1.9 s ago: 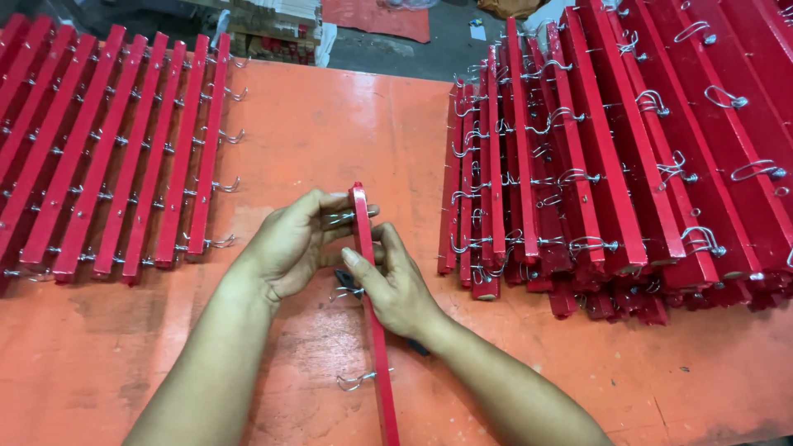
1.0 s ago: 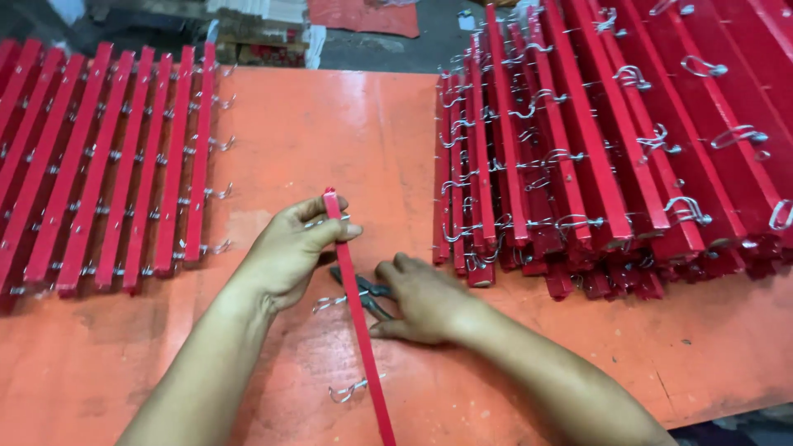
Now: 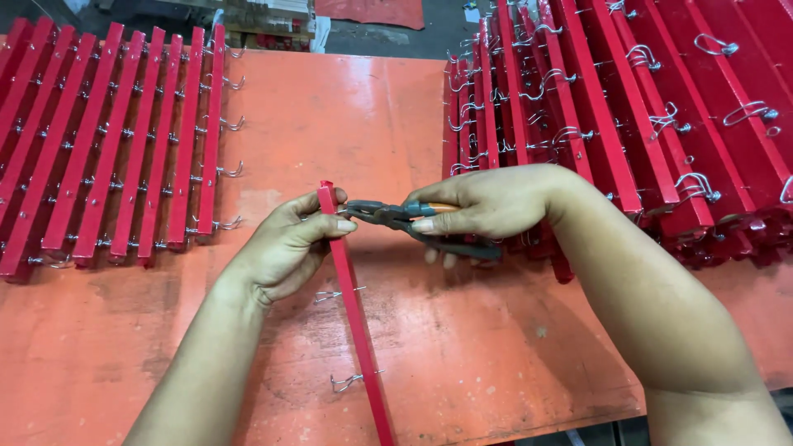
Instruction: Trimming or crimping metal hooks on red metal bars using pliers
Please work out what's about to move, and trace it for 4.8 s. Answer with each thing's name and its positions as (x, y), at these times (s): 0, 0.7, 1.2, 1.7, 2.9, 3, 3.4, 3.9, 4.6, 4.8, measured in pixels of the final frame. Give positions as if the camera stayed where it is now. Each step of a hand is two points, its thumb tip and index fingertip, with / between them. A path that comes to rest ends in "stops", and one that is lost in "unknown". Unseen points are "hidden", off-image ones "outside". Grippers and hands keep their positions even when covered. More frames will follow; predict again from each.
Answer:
red bar with metal hooks: (361, 339) (360, 332) (349, 330) (357, 317) (380, 311) (375, 312) (350, 318) (349, 323) (347, 321) (342, 316)
pliers with blue and orange handles: (419, 223) (415, 216) (385, 245) (372, 257) (398, 271) (393, 271) (414, 262) (417, 282) (408, 288) (387, 317)
left hand: (350, 229)/(346, 198) (350, 223)/(347, 193) (332, 222)/(329, 195) (342, 201)/(335, 186) (361, 240)/(368, 232) (372, 254)/(371, 238) (349, 281)/(346, 250) (362, 290)/(351, 257) (360, 289)/(348, 255) (350, 277)/(338, 255)
right hand: (420, 228)/(408, 234) (408, 215)/(405, 227) (380, 217)/(383, 257) (362, 242)/(355, 264) (372, 310)/(380, 291) (366, 310)/(373, 288) (416, 283)/(420, 286) (424, 297)/(406, 292) (406, 270)/(420, 310) (387, 284)/(397, 345)

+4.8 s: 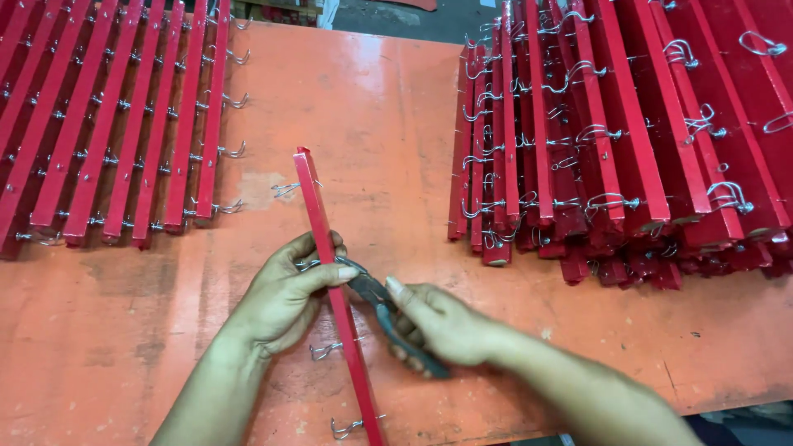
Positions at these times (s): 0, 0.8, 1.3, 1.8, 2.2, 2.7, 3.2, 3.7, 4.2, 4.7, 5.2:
red bar with metal hooks: (342, 311) (358, 281) (364, 250) (384, 207) (376, 209) (369, 211) (348, 216) (353, 209) (344, 211) (339, 210) (380, 239)
pliers with blue and orange handles: (389, 315) (394, 283) (396, 268) (418, 231) (415, 237) (414, 242) (450, 255) (448, 260) (432, 262) (407, 285) (418, 229)
left hand: (352, 271)/(340, 247) (378, 205)/(362, 191) (373, 173)/(346, 155) (394, 252)/(385, 203) (419, 266)/(395, 209) (407, 261)/(387, 224) (397, 280)/(375, 249) (405, 280)/(382, 229) (389, 268)/(367, 223) (380, 248)/(357, 211) (381, 219)/(368, 207)
right hand: (391, 281)/(398, 344) (379, 298)/(373, 299) (375, 319)/(384, 285) (389, 273)/(395, 238) (386, 293)/(388, 248) (391, 303)/(398, 272) (456, 278)/(452, 276) (466, 276)/(469, 283) (430, 249)/(457, 286) (399, 283)/(401, 312) (378, 286)/(387, 232)

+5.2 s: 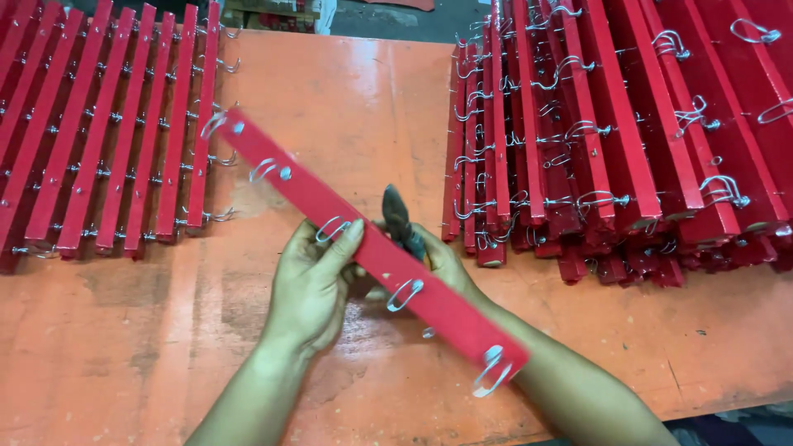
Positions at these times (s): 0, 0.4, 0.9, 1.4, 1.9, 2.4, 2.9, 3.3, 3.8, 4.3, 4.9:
red bar with metal hooks: (365, 243) (392, 234) (416, 177) (361, 296) (355, 303) (343, 314) (346, 323) (345, 322) (345, 318) (362, 313) (351, 315)
pliers with blue and orange handles: (404, 232) (418, 206) (435, 213) (383, 263) (378, 277) (413, 266) (411, 275) (411, 275) (374, 313) (385, 279) (372, 285)
left hand: (364, 223)/(353, 211) (361, 247)/(354, 241) (397, 387)/(417, 362) (250, 161)/(345, 161) (313, 188)/(346, 180) (322, 214)/(338, 203) (332, 226)/(346, 213) (325, 221)/(339, 216) (318, 207)/(331, 213) (307, 182)/(368, 190) (264, 96)/(325, 149)
right hand: (365, 291)/(373, 236) (395, 262)/(378, 246) (420, 194)/(411, 196) (364, 275)/(374, 287) (350, 295)/(360, 298) (418, 278)/(414, 290) (416, 281)/(413, 298) (402, 260)/(411, 291) (383, 283)/(380, 342) (365, 315)/(372, 294) (347, 325)/(368, 308)

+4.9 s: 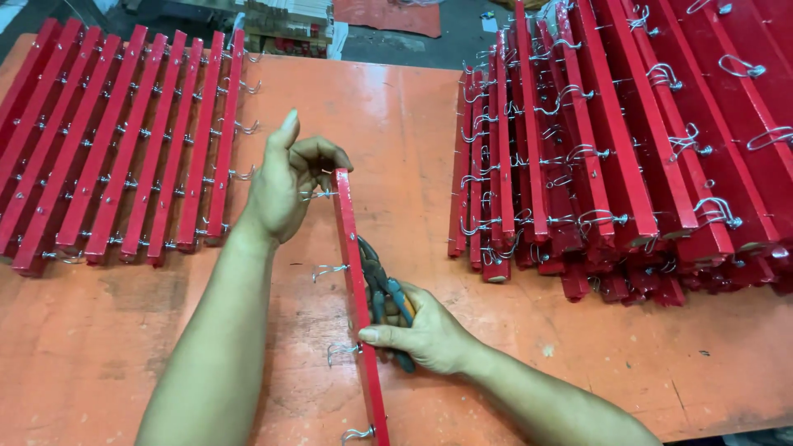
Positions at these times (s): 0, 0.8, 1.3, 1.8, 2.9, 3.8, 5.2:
red bar with metal hooks: (364, 322) (345, 335) (344, 344) (342, 339) (344, 341) (365, 315) (352, 314)
pliers with blue and orange handles: (384, 295) (408, 256) (404, 246) (400, 242) (362, 276) (386, 260) (389, 278)
left hand: (293, 118)/(344, 166) (328, 186)/(331, 200) (337, 194)/(336, 207) (332, 191)/(335, 202) (301, 163)/(328, 188) (352, 225)/(358, 234) (342, 230)/(348, 249)
right hand: (360, 332)/(380, 317) (418, 263)/(390, 255) (408, 249)/(385, 245) (404, 247)/(385, 249) (359, 275)/(349, 286) (352, 251)/(358, 247) (372, 215)/(373, 218)

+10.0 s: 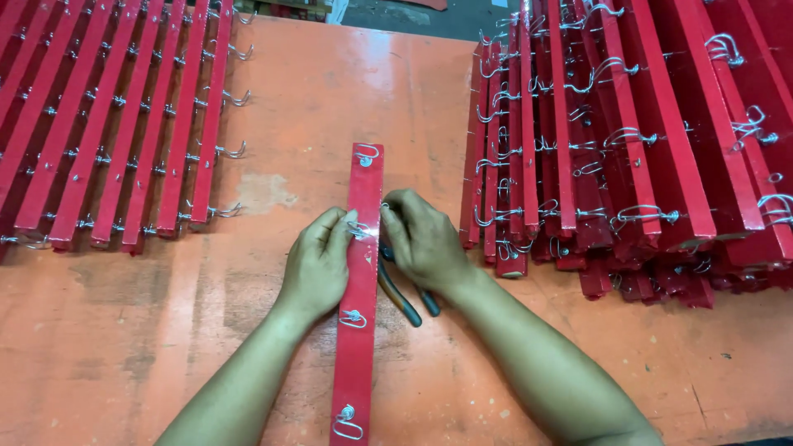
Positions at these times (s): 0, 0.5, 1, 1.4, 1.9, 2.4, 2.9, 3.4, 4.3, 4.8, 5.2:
red bar with metal hooks: (357, 313) (356, 319) (362, 315) (363, 314) (355, 304) (325, 228) (307, 177) (288, 171) (276, 167) (284, 168) (287, 169)
left hand: (351, 216)/(357, 242) (358, 219)/(363, 245) (356, 219)/(357, 243) (355, 216)/(356, 242) (338, 211)/(349, 229) (307, 180)/(311, 193) (294, 187)/(304, 200) (276, 181)/(288, 202) (262, 175)/(277, 200) (273, 176)/(287, 199) (276, 177)/(289, 199)
right hand: (388, 209)/(382, 204) (391, 209)/(386, 213) (388, 203)/(384, 220) (388, 201)/(380, 217) (379, 203)/(369, 220) (349, 249)/(345, 248) (353, 254)/(350, 267) (351, 273)/(353, 291) (337, 281)/(334, 276) (341, 276)/(337, 279) (341, 280)/(346, 291)

